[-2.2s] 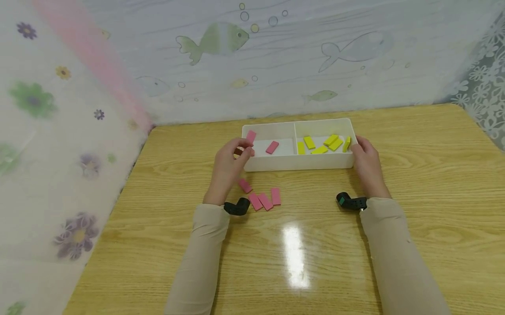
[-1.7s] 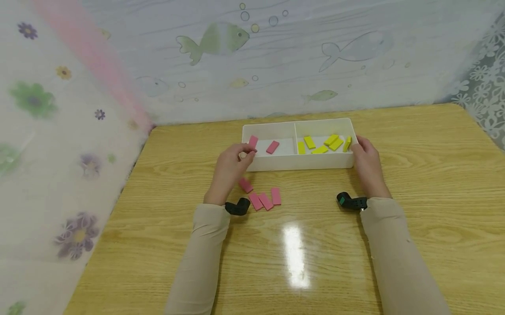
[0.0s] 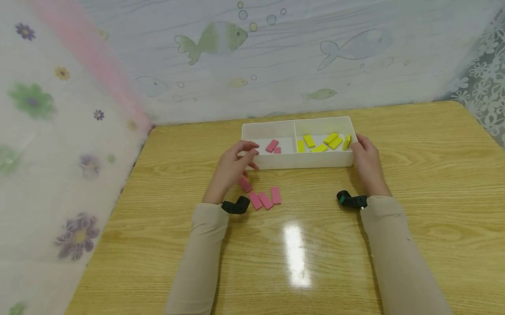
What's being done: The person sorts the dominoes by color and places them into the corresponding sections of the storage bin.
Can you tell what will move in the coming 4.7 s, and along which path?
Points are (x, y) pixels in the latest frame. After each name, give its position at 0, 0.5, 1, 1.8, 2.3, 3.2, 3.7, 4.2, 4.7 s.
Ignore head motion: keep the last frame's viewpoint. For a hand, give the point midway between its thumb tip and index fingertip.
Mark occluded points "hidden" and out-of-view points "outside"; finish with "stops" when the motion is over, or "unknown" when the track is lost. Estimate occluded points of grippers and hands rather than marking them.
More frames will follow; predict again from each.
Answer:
pink domino: (245, 185) (245, 185) (245, 185) (247, 185) (248, 180) (249, 180) (251, 174) (256, 177) (260, 179)
left hand: (255, 149) (263, 164) (256, 175) (245, 179) (249, 180) (249, 183) (252, 178) (256, 181) (259, 178)

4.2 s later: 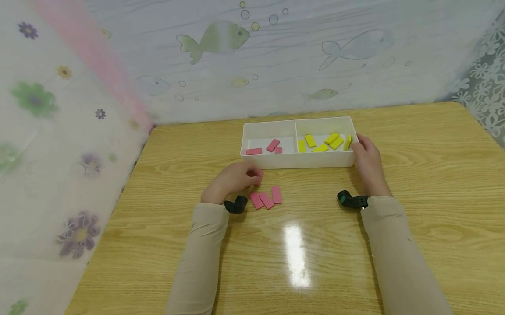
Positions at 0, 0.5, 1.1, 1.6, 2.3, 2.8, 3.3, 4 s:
pink domino: (257, 177) (261, 178) (262, 175) (262, 171) (259, 161) (256, 145) (255, 140) (253, 141)
left hand: (257, 181) (260, 177) (259, 172) (260, 168) (259, 162) (255, 154) (253, 146) (252, 145)

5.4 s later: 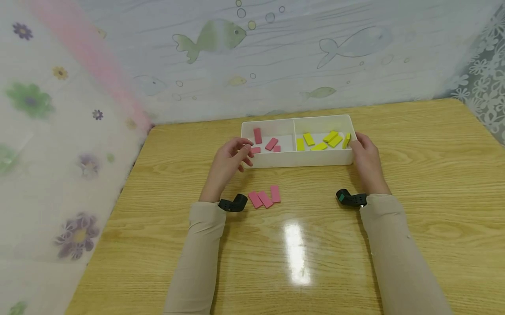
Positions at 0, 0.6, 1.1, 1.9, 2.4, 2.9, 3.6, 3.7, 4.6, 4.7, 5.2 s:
pink domino: (275, 194) (275, 194) (275, 194) (275, 194) (277, 197) (276, 196) (272, 193) (272, 193) (272, 189) (271, 188) (266, 178)
left hand: (249, 146) (267, 167) (268, 177) (276, 186) (276, 191) (274, 191) (272, 187) (272, 188) (273, 182) (271, 182) (262, 173)

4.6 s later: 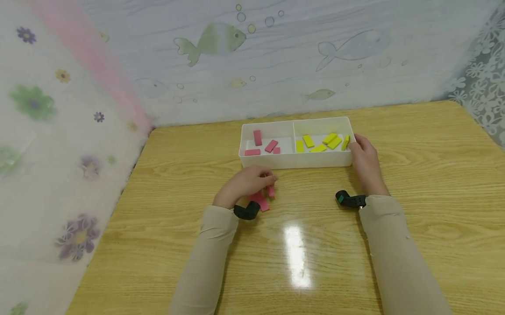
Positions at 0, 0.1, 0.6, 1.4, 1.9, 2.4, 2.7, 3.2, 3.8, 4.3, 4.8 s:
pink domino: (271, 190) (270, 189) (266, 180) (265, 170) (261, 167) (260, 153) (260, 153) (259, 148) (261, 140) (264, 144) (274, 145)
left hand: (273, 184) (271, 183) (262, 174) (259, 167) (257, 161) (253, 153) (252, 151) (251, 146) (253, 144) (258, 148) (270, 151)

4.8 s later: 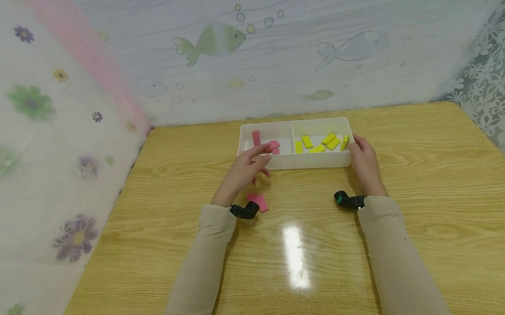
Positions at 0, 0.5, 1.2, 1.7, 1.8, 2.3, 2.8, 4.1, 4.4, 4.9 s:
pink domino: (273, 145) (277, 150) (275, 144) (279, 143) (281, 144) (285, 146) stops
left hand: (269, 151) (273, 153) (272, 151) (273, 151) (274, 150) (273, 150) (269, 154) (245, 184) (251, 192) (264, 199)

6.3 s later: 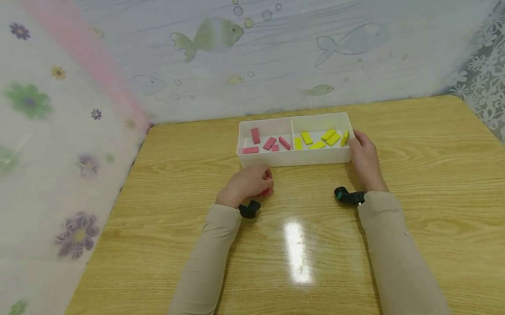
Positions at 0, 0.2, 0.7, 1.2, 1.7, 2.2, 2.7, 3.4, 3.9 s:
pink domino: (268, 191) (269, 189) (269, 186) (269, 174) (267, 166) (259, 156) (252, 142) (250, 138) (249, 136)
left hand: (267, 181) (266, 181) (269, 180) (266, 166) (263, 162) (253, 153) (244, 144) (243, 140) (245, 137)

